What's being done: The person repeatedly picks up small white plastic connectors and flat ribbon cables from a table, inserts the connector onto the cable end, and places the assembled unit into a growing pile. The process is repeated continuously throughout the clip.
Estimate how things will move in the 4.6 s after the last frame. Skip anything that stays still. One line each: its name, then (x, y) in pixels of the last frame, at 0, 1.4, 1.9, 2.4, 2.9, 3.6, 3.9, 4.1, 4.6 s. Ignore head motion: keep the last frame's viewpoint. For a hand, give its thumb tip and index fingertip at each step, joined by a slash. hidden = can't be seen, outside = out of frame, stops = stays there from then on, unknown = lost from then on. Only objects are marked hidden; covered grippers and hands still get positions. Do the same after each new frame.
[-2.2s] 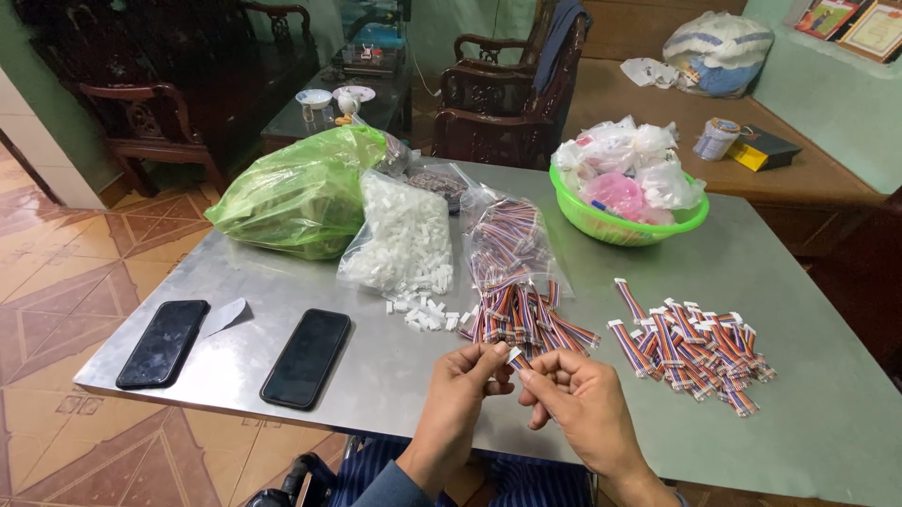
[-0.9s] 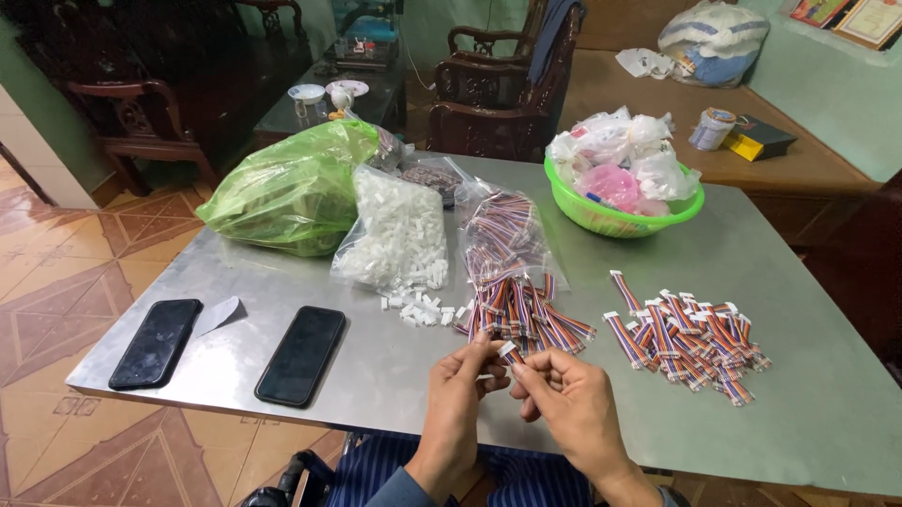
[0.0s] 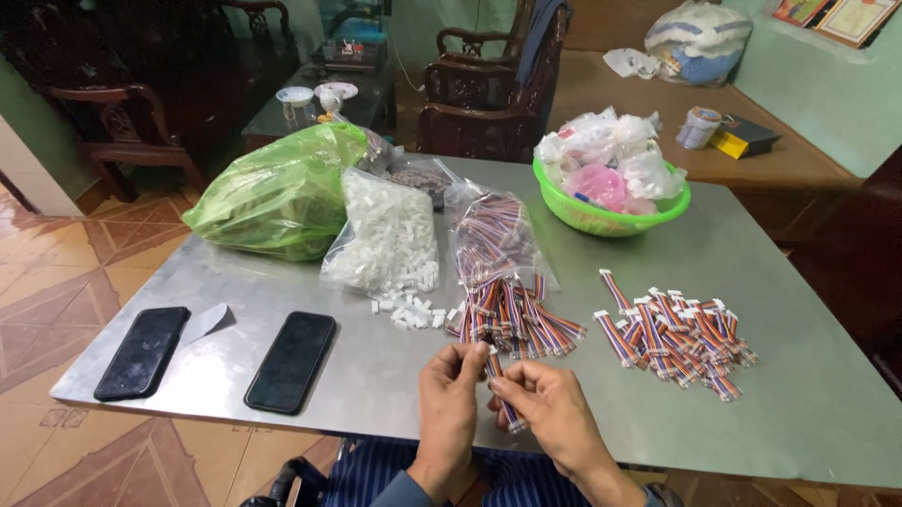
striped ribbon cable with white connector: (503, 390) (572, 358) (593, 350) (601, 348) (611, 345) stops
striped ribbon cable: hidden hidden hidden (476, 354) (493, 363) (485, 375) (492, 376) (490, 383) (506, 394)
left hand: (483, 344)/(482, 368) (494, 358)/(512, 341) (478, 356)/(487, 357) (481, 373)/(467, 341) (494, 402)/(476, 394) (488, 391)/(485, 400) (487, 390)/(486, 395) (484, 356)/(479, 350) (494, 357)/(485, 363)
right hand: (490, 379)/(497, 401) (569, 349)/(566, 352) (584, 342)/(585, 344) (556, 350)/(557, 347) (482, 360)/(507, 382) (475, 373)/(478, 374) (479, 357)/(487, 368) (477, 361)/(485, 376) (481, 369)/(492, 384)

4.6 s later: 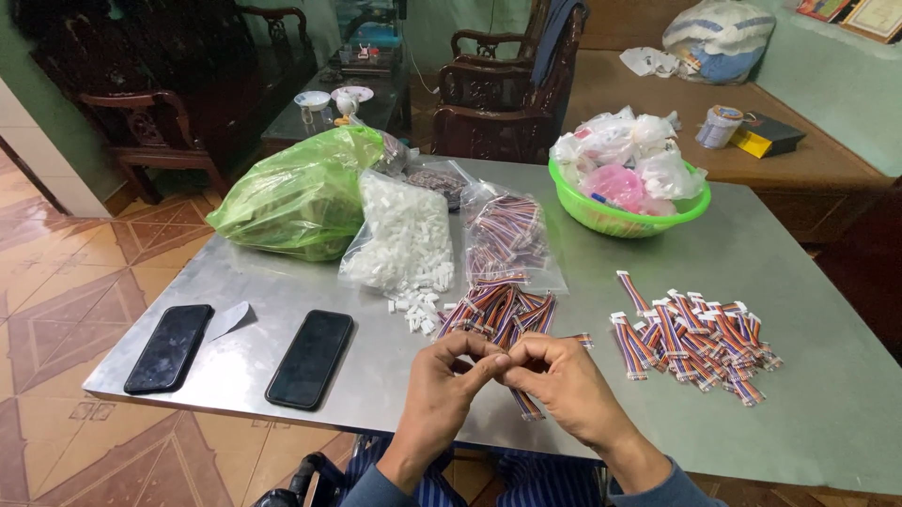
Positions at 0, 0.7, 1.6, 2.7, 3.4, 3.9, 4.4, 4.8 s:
striped ribbon cable: (521, 394) (498, 361) (527, 370) (524, 365) (535, 354) stops
left hand: (509, 357)/(500, 363) (488, 354)/(490, 366) (416, 328)/(425, 323) (495, 367)/(505, 362) (507, 344)/(515, 334) stops
right hand: (496, 369)/(507, 384) (494, 363)/(496, 379) (517, 368)/(527, 387) (515, 362)/(522, 382) (532, 353)/(529, 363) stops

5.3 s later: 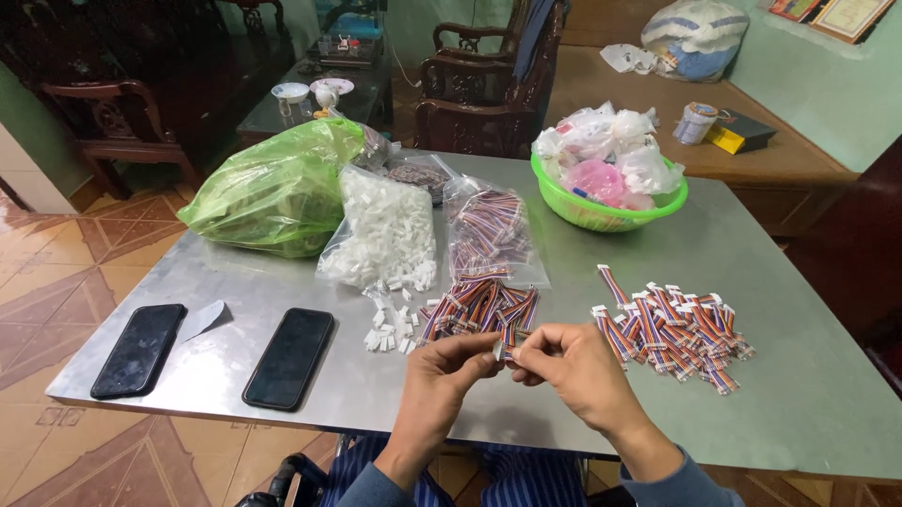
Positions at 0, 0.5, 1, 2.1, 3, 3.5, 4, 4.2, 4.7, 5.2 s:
striped ribbon cable: (519, 356) (514, 357) (514, 355) (517, 353) (514, 352) (513, 349) (510, 341) (501, 345) stops
left hand: (493, 357)/(500, 337) (489, 354)/(494, 339) (489, 351)/(492, 338) (494, 352)/(499, 339) (495, 351)/(499, 338) (492, 348)/(496, 336) (486, 336)/(494, 321) (481, 333)/(487, 349) (486, 337)/(490, 354) (479, 333)/(481, 359)
right hand: (513, 350)/(517, 368) (506, 352)/(511, 369) (504, 353)/(503, 365) (506, 348)/(506, 362) (506, 352)/(513, 368) (500, 353)/(506, 368) (499, 347)/(507, 360) (487, 357)/(492, 352) (496, 343)/(491, 355) (490, 355)/(493, 366)

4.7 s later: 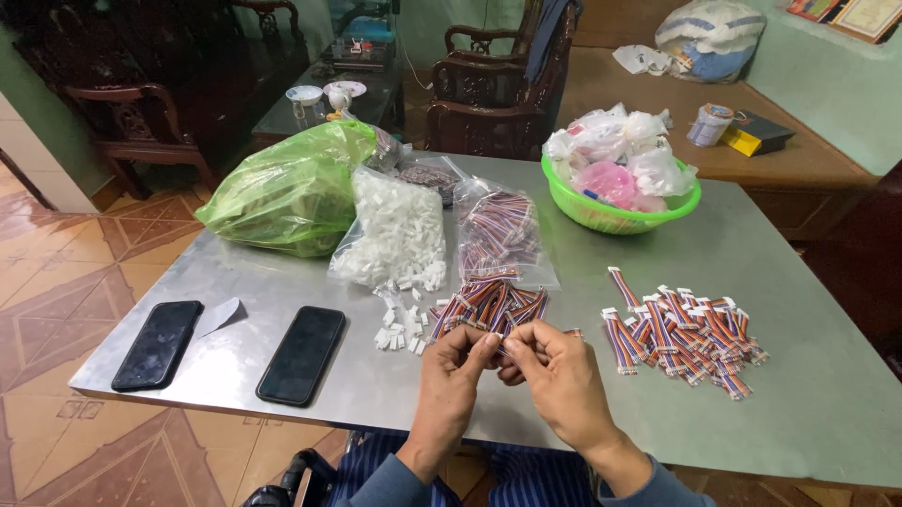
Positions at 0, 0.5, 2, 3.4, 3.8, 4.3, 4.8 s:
striped ribbon cable: (506, 346) (506, 348) hidden (626, 341) stops
striped ribbon cable: hidden hidden hidden (509, 356) (512, 367) (515, 393) (505, 355)
left hand: (496, 335)/(500, 353) (489, 332)/(490, 357) (442, 331)/(431, 335) (514, 380)/(506, 393) (505, 369)/(507, 358) (503, 354)/(499, 356) (497, 343)/(498, 348)
right hand: (506, 342)/(501, 354) (499, 354)/(502, 365) (544, 346)/(548, 326) (499, 345)/(502, 352) (502, 348)/(507, 356) (495, 370)/(509, 381) (495, 360)/(505, 374)

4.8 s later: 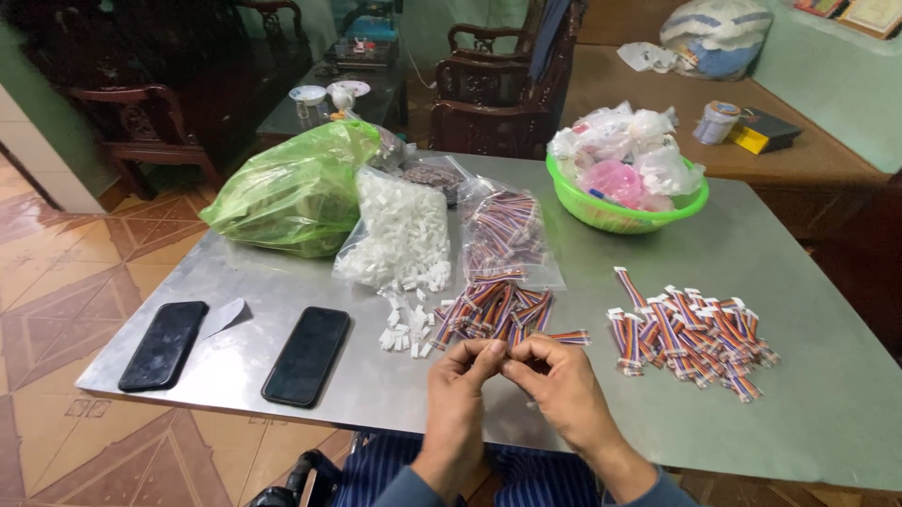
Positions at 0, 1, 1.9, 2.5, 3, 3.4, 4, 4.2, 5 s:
striped ribbon cable: (510, 358) (528, 354) (525, 347) stops
left hand: (502, 346)/(503, 350) (428, 347)/(420, 342) (494, 338)/(506, 325) (500, 335)/(507, 330) (502, 338)/(511, 329) (504, 346)/(514, 332) stops
right hand: (500, 362)/(510, 376) (516, 347)/(520, 365) (520, 345)/(517, 356) (518, 346)/(515, 357) (521, 345)/(522, 362) (522, 347)/(523, 362) (525, 348)/(531, 366) (522, 347)/(525, 359) (526, 339)/(528, 360)

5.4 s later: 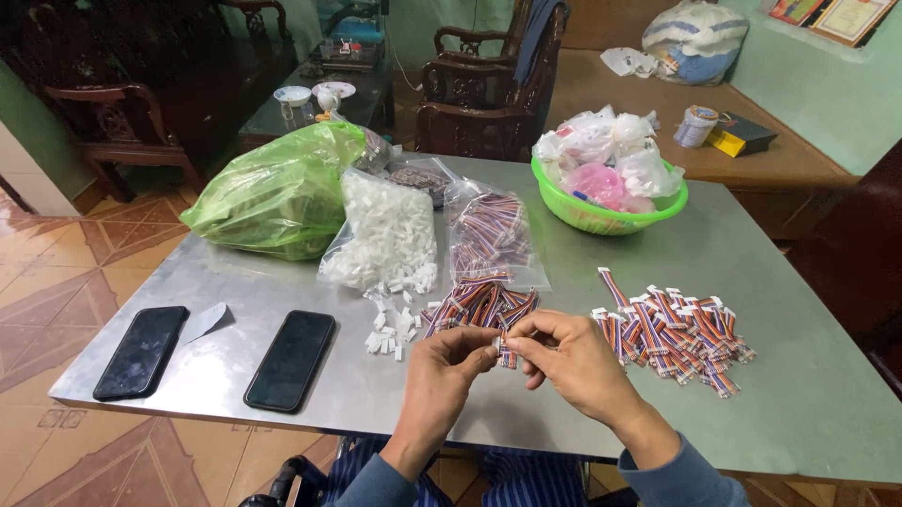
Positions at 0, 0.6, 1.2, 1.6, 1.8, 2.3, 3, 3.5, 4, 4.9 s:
left hand: (497, 350)/(502, 338) (495, 348)/(501, 335) (495, 350)/(499, 338) (492, 347)/(498, 338) (490, 344)/(494, 331) (484, 333)/(493, 326) (484, 333)/(490, 348) (478, 327)/(476, 357) (481, 332)/(484, 356) (483, 332)/(480, 359)
right hand: (509, 342)/(508, 355) (503, 347)/(510, 365) (503, 348)/(508, 359) (501, 353)/(513, 365) (499, 349)/(507, 364) (500, 348)/(505, 359) (494, 343)/(489, 354) (487, 351)/(492, 356) (486, 348)/(484, 354) (493, 355)/(501, 375)

